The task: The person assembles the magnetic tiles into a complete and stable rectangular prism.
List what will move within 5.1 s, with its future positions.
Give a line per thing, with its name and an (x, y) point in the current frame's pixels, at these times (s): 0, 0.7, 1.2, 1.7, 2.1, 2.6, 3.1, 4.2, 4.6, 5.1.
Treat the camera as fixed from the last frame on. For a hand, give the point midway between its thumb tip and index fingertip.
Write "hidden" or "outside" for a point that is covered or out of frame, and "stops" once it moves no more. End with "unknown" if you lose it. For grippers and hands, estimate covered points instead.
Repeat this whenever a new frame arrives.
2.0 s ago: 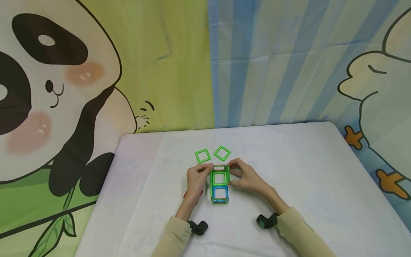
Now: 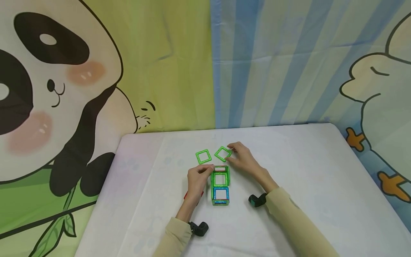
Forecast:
green square magnetic tile: (223, 154) (223, 154) (224, 154) (228, 155) (229, 155) (234, 156) (238, 161) (238, 180) (236, 187) (233, 191)
right hand: (225, 153) (220, 153) (221, 153) (225, 154) (228, 154) (232, 156) (236, 161) (237, 182) (235, 189) (232, 193)

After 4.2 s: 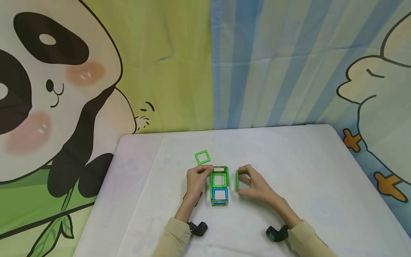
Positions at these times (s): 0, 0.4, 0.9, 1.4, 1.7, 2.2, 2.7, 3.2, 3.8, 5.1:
magnetic tile box structure: (220, 186) (219, 186) (220, 185) (220, 186) (220, 185) (220, 185) (220, 186) (220, 186) (222, 184) (223, 174)
green square magnetic tile: (237, 181) (235, 188) (232, 191) (231, 193) (230, 193) (229, 193) (229, 193) (230, 193) (233, 189) (230, 166)
left hand: (211, 168) (211, 168) (211, 168) (211, 168) (211, 168) (211, 168) (212, 167) (215, 166) (212, 167) (206, 174)
right hand: (236, 182) (234, 190) (232, 194) (230, 195) (230, 194) (229, 194) (228, 193) (226, 194) (232, 192) (237, 167)

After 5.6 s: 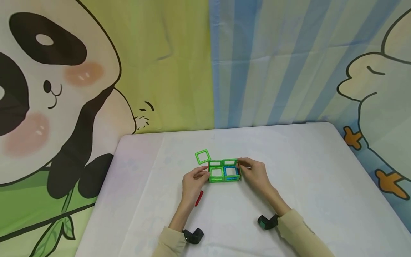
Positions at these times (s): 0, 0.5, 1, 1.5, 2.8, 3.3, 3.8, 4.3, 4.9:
green square magnetic tile: (203, 157) (203, 157) (203, 157) (203, 157) (201, 159) (197, 160) (200, 160) (219, 167) (231, 168)
left hand: (207, 170) (207, 171) (198, 160) (200, 156) (200, 160) (196, 162) (199, 161) (220, 168) (231, 170)
right hand: (237, 163) (239, 171) stops

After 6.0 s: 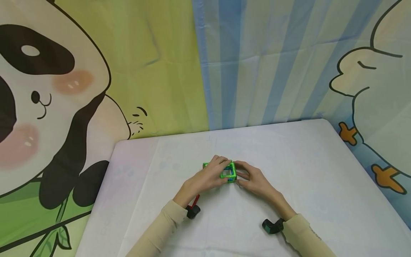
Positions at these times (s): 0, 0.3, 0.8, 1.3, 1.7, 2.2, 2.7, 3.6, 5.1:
red square magnetic tile: (191, 200) (191, 200) (191, 200) (191, 200) (191, 200) (191, 200) (190, 200) (190, 196) (208, 173)
left hand: (230, 171) (230, 171) (218, 169) (205, 175) (195, 187) (189, 200) (188, 200) (189, 198) (209, 174)

